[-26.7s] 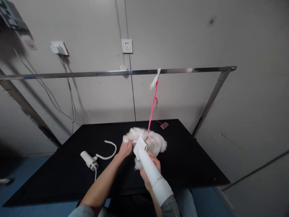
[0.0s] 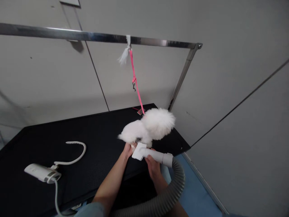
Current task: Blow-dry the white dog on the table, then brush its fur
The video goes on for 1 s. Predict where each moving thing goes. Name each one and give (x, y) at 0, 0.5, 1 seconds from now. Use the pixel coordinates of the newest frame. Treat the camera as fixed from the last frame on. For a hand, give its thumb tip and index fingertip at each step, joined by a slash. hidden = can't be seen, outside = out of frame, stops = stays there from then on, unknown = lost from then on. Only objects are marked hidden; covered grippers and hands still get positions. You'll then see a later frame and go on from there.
left hand: (134, 137)/(134, 142) (132, 137)/(136, 140) (128, 142)/(129, 143)

